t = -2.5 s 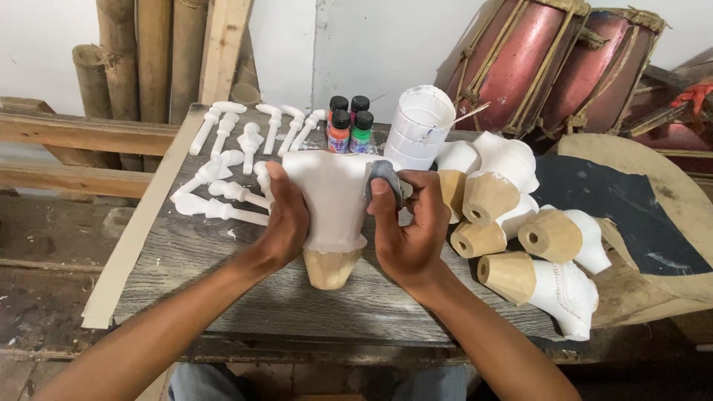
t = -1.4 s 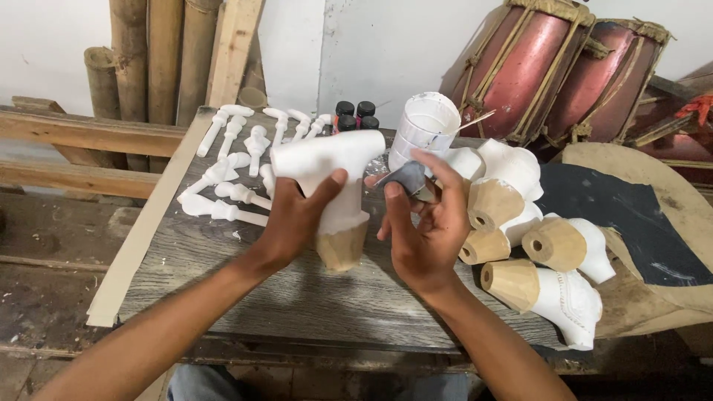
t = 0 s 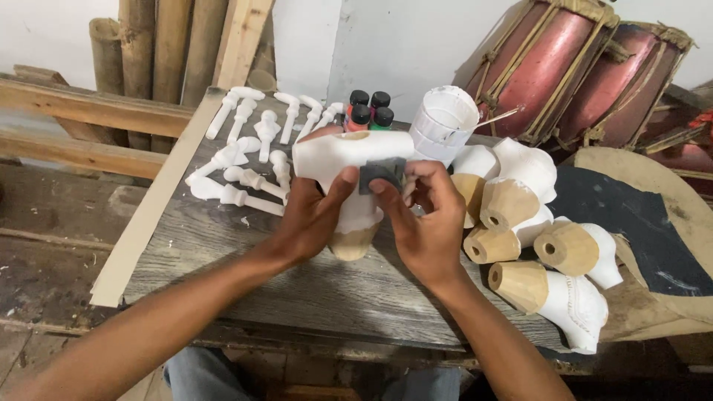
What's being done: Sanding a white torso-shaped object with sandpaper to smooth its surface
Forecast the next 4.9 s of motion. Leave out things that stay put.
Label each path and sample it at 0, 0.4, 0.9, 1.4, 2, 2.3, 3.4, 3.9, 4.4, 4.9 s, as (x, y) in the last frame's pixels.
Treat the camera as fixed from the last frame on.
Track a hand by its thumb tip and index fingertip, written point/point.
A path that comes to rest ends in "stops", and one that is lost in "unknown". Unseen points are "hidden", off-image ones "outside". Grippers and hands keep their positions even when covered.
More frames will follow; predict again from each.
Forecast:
small folded gray sandpaper: (382, 175) (381, 180) (412, 168) (395, 183) (387, 187) (405, 176) (432, 169) (398, 196) (406, 187) (409, 180)
left hand: (364, 155)/(366, 155) (337, 164)/(359, 132) (311, 164)/(347, 111) (348, 175)/(351, 128) (348, 184)/(347, 130) (359, 185)/(344, 131) (355, 223)/(341, 144) (368, 221)/(352, 146) (375, 221)/(350, 138) (350, 196)/(346, 141)
right hand: (375, 180)/(399, 178) (372, 185)/(394, 195) (396, 166)/(397, 190) (379, 179)/(387, 215) (373, 184)/(378, 212) (388, 169)/(382, 199) (421, 165)/(413, 195) (384, 194)/(381, 223) (389, 183)/(385, 202) (400, 174)/(394, 200)

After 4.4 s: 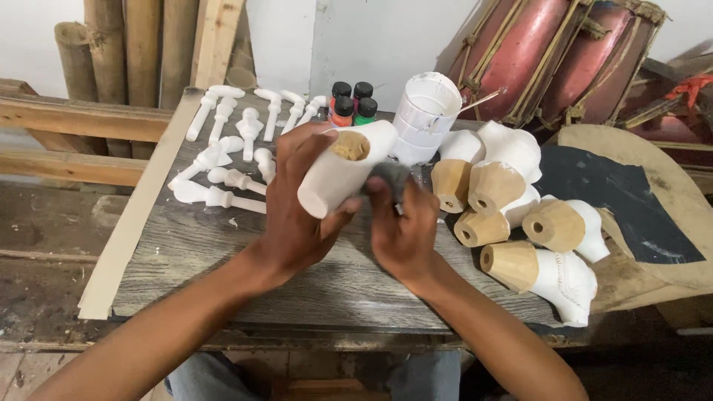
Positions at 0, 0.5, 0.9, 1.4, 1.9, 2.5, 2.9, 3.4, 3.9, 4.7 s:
white wooden puppet torso: (344, 167) (344, 177) (348, 183) (343, 177) (350, 178) (348, 165) (342, 144) (333, 160) (323, 153) (356, 197)
small folded gray sandpaper: (389, 176) (392, 168) (395, 162) (404, 157) (395, 167) (396, 175) (420, 162) (411, 153) (400, 157) (429, 160)
left hand: (359, 212)/(328, 129) (332, 188)/(324, 132) (327, 183)/(333, 130) (321, 175)/(324, 127) (362, 178)/(338, 123) (387, 201)/(335, 115) (371, 184)/(302, 93) (371, 202)/(305, 94) (325, 154)/(325, 188) (371, 230)/(372, 150)
right hand: (371, 172)/(369, 192) (381, 163)/(378, 190) (389, 163)/(409, 186) (397, 158)/(415, 184) (381, 168)/(394, 186) (385, 175)/(387, 190) (413, 156)/(394, 170) (406, 158)/(388, 164) (394, 151)/(399, 149) (416, 151)/(419, 169)

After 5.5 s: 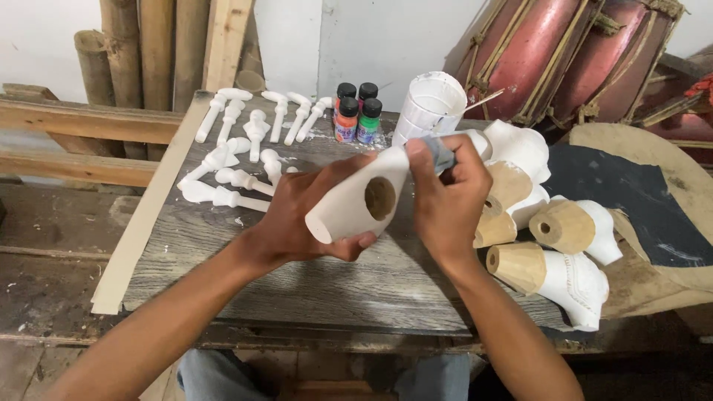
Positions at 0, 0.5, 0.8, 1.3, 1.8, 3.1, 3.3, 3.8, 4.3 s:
white wooden puppet torso: (360, 200) (364, 205) (361, 206) (358, 208) (355, 196) (359, 192) (358, 187) (355, 179) (356, 181)
small folded gray sandpaper: (435, 154) (432, 152) (428, 155) (428, 154) (387, 201) (390, 202) (372, 223) (370, 217) (377, 208)
left hand: (375, 243)/(372, 161) (386, 245)/(382, 167) (384, 245)/(383, 169) (335, 210)/(381, 176) (354, 198)/(375, 165) (378, 217)/(371, 157) (372, 210)/(365, 150) (372, 201)/(363, 144) (378, 205)/(365, 143)
right hand: (416, 146)/(419, 164) (410, 146)/(416, 162) (405, 146)/(410, 160) (411, 148)/(417, 166) (363, 193)/(372, 205) (378, 192)/(378, 197) (352, 215)/(355, 212) (349, 211)/(353, 208) (360, 202)/(362, 205)

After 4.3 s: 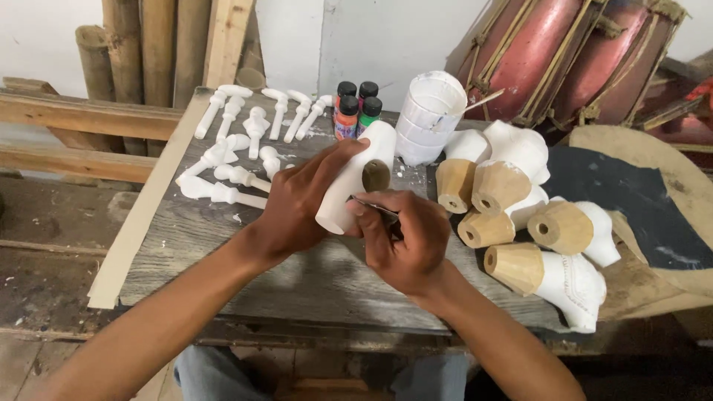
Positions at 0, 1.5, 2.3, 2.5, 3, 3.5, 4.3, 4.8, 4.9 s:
white wooden puppet torso: (354, 180) (349, 197) (342, 192) (340, 186) (347, 193) (346, 199) (342, 197) (335, 200) (335, 200)
small folded gray sandpaper: (374, 207) (413, 179) (411, 187) (405, 189) (419, 172) (425, 172) (413, 169) (389, 193) (385, 195)
left hand: (375, 204)/(363, 142) (372, 240)/(362, 154) (365, 231)/(361, 149) (362, 221)/(357, 141) (352, 200)/(354, 137) (331, 166)/(351, 143) (324, 143)/(349, 156) (313, 135)/(350, 144) (315, 118)/(353, 144)
right hand: (358, 201)/(359, 204) (392, 167)/(393, 175) (379, 175)/(385, 183) (377, 170)/(384, 182) (400, 158)/(406, 172) (409, 152)/(414, 171) (392, 156)/(400, 174) (372, 185)/(380, 186) (362, 191)/(372, 187)

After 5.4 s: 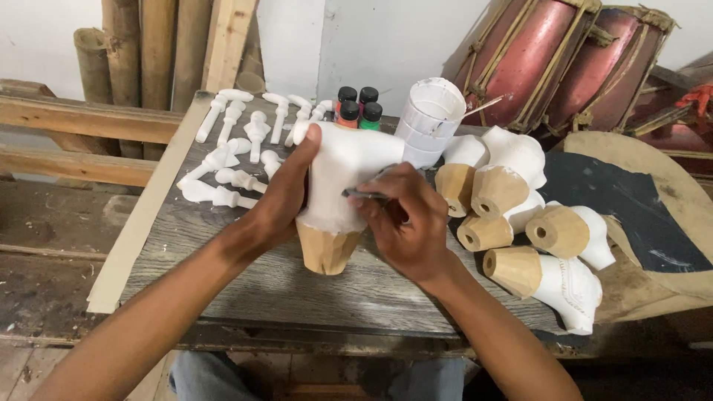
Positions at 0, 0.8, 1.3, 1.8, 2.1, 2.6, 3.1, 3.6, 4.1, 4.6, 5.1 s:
white wooden puppet torso: (339, 192) (338, 186) (333, 180) (332, 177) (335, 180) (332, 176) (333, 177) (337, 175) (348, 184) (338, 173) (340, 167)
small folded gray sandpaper: (365, 195) (380, 185) (367, 188) (361, 188) (367, 181) (353, 194) (368, 185) (382, 185) (402, 180) (379, 182) (392, 183)
left hand: (327, 121)/(365, 146) (326, 125)/(345, 129) (339, 129)/(348, 132) (344, 135)/(339, 147) (328, 148)/(337, 148) (327, 143)/(340, 136) (333, 134)/(340, 126) (335, 127)/(353, 147) (347, 163)/(359, 207) (346, 172)/(350, 131) (347, 189)/(335, 117)
right hand: (357, 190)/(358, 185) (368, 181)/(369, 179) (364, 186)/(356, 182) (365, 185)/(355, 183) (363, 177)/(361, 176) (352, 191)/(348, 190) (360, 183)/(360, 185) (363, 177)/(378, 193) (394, 169)/(398, 193) (377, 181)/(382, 209) (381, 173)/(386, 204)

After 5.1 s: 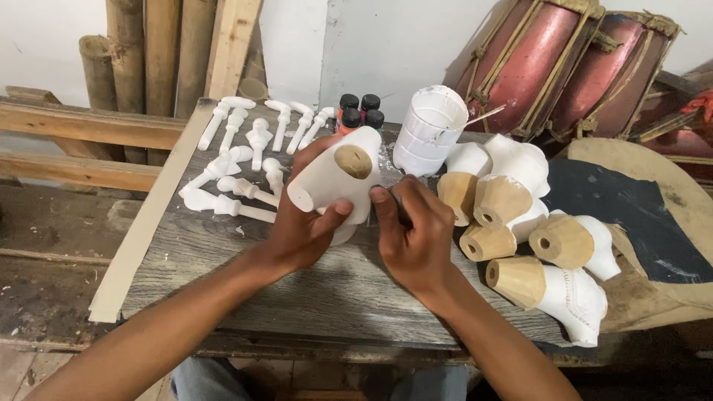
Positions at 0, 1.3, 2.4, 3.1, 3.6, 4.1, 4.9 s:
white wooden puppet torso: (339, 180) (345, 198) (351, 201) stops
small folded gray sandpaper: (392, 195) (394, 207) (385, 209) (384, 211) (372, 215) (381, 210) (385, 208)
left hand: (346, 203)/(334, 130) (373, 212)/(338, 144) (372, 224)/(366, 161) (376, 221)/(370, 160) (369, 213)/(366, 153) (368, 213)/(372, 154) (370, 211)/(376, 157)
right hand: (381, 186)/(385, 216) (378, 194)/(387, 204) (368, 203)/(373, 199) (368, 204)/(372, 205) (356, 213)/(361, 212) (364, 207)/(368, 206) (363, 202)/(370, 201)

